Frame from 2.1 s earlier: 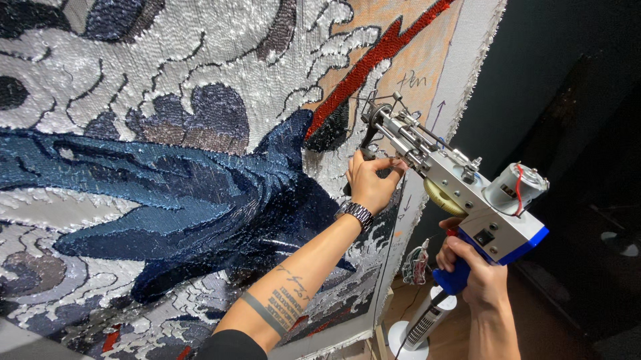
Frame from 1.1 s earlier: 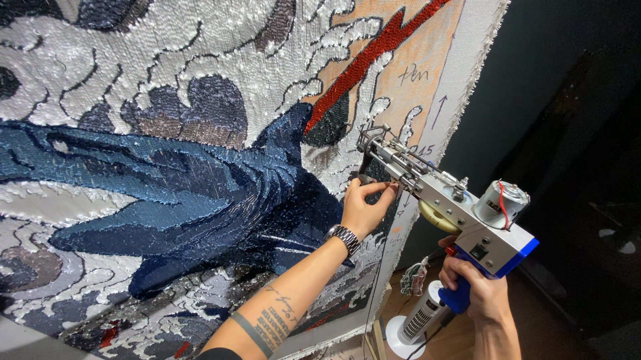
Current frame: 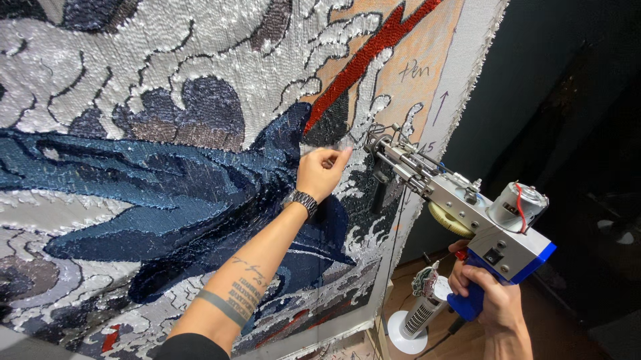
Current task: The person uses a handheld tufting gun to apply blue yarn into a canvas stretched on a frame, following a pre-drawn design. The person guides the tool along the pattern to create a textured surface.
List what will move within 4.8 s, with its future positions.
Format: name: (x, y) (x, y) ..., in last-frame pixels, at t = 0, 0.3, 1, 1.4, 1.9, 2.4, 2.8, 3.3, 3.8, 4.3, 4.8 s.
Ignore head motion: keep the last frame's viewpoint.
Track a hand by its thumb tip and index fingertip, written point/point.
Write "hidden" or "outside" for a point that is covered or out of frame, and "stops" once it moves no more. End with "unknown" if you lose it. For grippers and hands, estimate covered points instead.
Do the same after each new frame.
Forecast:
silver and blue tufting gun: (473, 220) (471, 223) (490, 230) (479, 229) (466, 228) (470, 226) (457, 200) (447, 194) (427, 177) (427, 177) (451, 197)
left hand: (350, 149)/(344, 169) (347, 145)/(344, 135) (349, 162)/(350, 160) (375, 208)/(371, 185) (389, 208)/(393, 208) (389, 210)/(390, 209) (386, 189)/(386, 180) (382, 183)/(381, 176) (377, 173)/(370, 165) (376, 170)/(369, 161) (385, 180)/(389, 178)
right hand: (465, 267)/(449, 248) (463, 271)/(449, 250) (479, 278)/(464, 260) (471, 279)/(456, 259) (465, 279)/(448, 261) (467, 278)/(450, 259) (451, 256)/(438, 238) (441, 245)/(428, 229) (420, 229)/(418, 222) (419, 227)/(414, 218) (447, 251)/(435, 227)

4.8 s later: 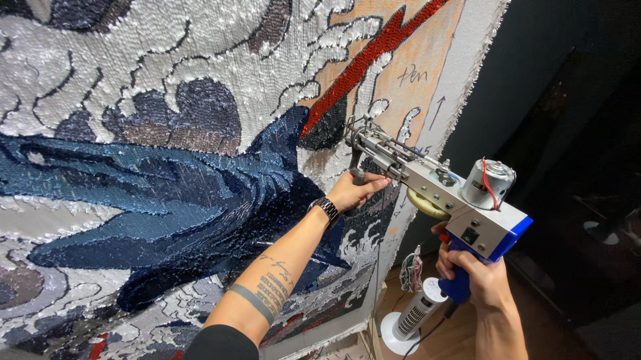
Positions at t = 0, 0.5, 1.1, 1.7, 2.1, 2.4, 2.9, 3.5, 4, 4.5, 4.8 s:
silver and blue tufting gun: (451, 200) (468, 206) (450, 207) (434, 194) (418, 190) (421, 190) (426, 184) (433, 171) (445, 168) (470, 184) (482, 189)
left hand: (384, 183)/(387, 181) (395, 189)/(394, 187) (385, 198)/(385, 198) (377, 189)/(378, 187) (370, 177)/(366, 170) (375, 176)/(369, 169) (376, 168)/(373, 158) (381, 158)/(372, 147) (379, 149)/(378, 141) (399, 164)/(402, 156) (399, 177)/(409, 166)
right hand: (447, 254)/(435, 230) (465, 261)/(448, 237) (451, 263)/(438, 241) (431, 249)/(424, 234) (412, 228)/(407, 224) (420, 235)/(411, 225) (424, 228)/(414, 223) (430, 225)/(422, 215) (438, 221)/(434, 214) (461, 224)/(457, 212) (473, 233)/(464, 219)

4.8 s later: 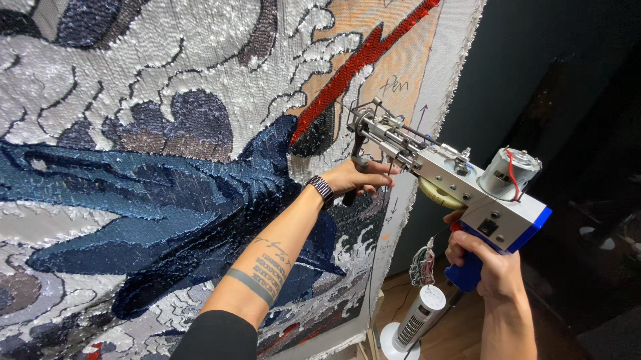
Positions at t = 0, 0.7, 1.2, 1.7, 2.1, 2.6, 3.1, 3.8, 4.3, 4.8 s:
silver and blue tufting gun: (464, 192) (476, 207) (452, 203) (442, 200) (437, 199) (417, 192) (410, 187) (417, 179) (422, 171) (426, 162)
left hand: (386, 182)/(396, 171) (392, 200)/(390, 195) (374, 210)/(369, 205) (375, 205)/(377, 205) (374, 204)/(375, 203) (366, 193)/(365, 190) (365, 189)/(364, 179) (367, 179)/(365, 166) (372, 172)/(369, 157) (371, 162)/(369, 148)
right hand: (455, 233)/(447, 220) (469, 262)/(454, 235) (452, 255)/(438, 234) (443, 253)/(434, 230) (440, 251)/(433, 227) (415, 243)/(414, 218) (406, 234)/(400, 218) (412, 226)/(405, 210) (415, 223)/(410, 206) (420, 213)/(413, 195)

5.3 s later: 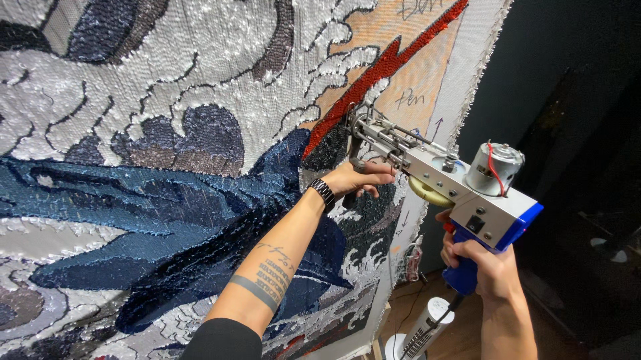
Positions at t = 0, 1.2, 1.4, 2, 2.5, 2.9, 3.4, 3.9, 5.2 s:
silver and blue tufting gun: (454, 187) (457, 216) (452, 216) (433, 208) (418, 204) (419, 200) (426, 194) (435, 186) (488, 217)
left hand: (389, 180)/(394, 172) (388, 216)/(391, 214) (386, 216)/(388, 215) (379, 204)/(381, 203) (372, 195)/(374, 190) (373, 192)/(370, 183) (373, 186)/(374, 176) (376, 178)/(379, 166) (409, 197)/(408, 195)
right hand: (453, 249)/(440, 220) (460, 276)/(449, 252) (456, 275)/(448, 250) (436, 264)/(429, 242) (417, 249)/(414, 238) (418, 250)/(412, 237) (422, 247)/(418, 230) (431, 244)/(424, 229) (483, 263)/(468, 245)

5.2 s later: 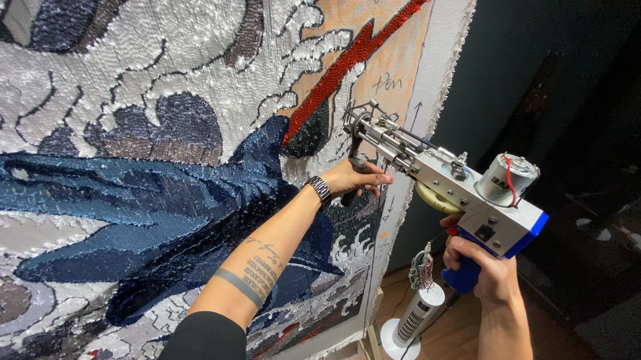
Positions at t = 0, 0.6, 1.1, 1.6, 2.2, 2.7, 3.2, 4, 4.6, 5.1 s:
silver and blue tufting gun: (462, 196) (433, 202) (424, 197) (401, 183) (397, 180) (401, 172) (407, 164) (433, 172) (453, 186) (450, 200)
left hand: (387, 180)/(388, 179) (372, 200)/(374, 198) (368, 195)/(369, 195) (356, 181)/(356, 175) (351, 174)/(352, 163) (353, 166)/(354, 157) (360, 158)/(361, 147) (369, 163)/(371, 155) (384, 169)/(386, 165) (381, 194)/(381, 189)
right hand: (455, 239)/(443, 223) (428, 248)/(421, 235) (419, 241)/(412, 230) (391, 225)/(390, 220) (394, 230)/(388, 216) (398, 223)/(391, 209) (403, 220)/(397, 205) (424, 225)/(420, 215) (444, 244)/(431, 214) (446, 257)/(435, 230)

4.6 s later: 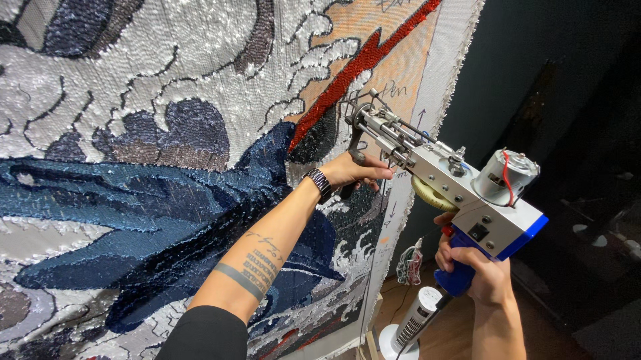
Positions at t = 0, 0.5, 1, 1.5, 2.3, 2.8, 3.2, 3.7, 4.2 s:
silver and blue tufting gun: (458, 193) (454, 207) (439, 209) (423, 199) (415, 193) (412, 189) (416, 186) (416, 181) (410, 184)
left hand: (388, 175)/(389, 171) (384, 200)/(384, 195) (375, 212)/(375, 209) (366, 203)/(368, 201) (359, 191)/(357, 191) (358, 189)/(359, 187) (359, 186)/(361, 179) (364, 182)/(362, 171) (361, 177)/(359, 166)
right hand: (450, 251)/(436, 222) (451, 264)/(439, 237) (439, 265)/(425, 243) (422, 253)/(410, 236) (405, 240)/(392, 225) (407, 235)/(395, 224) (412, 235)/(400, 223) (411, 234)/(402, 218) (409, 231)/(405, 225)

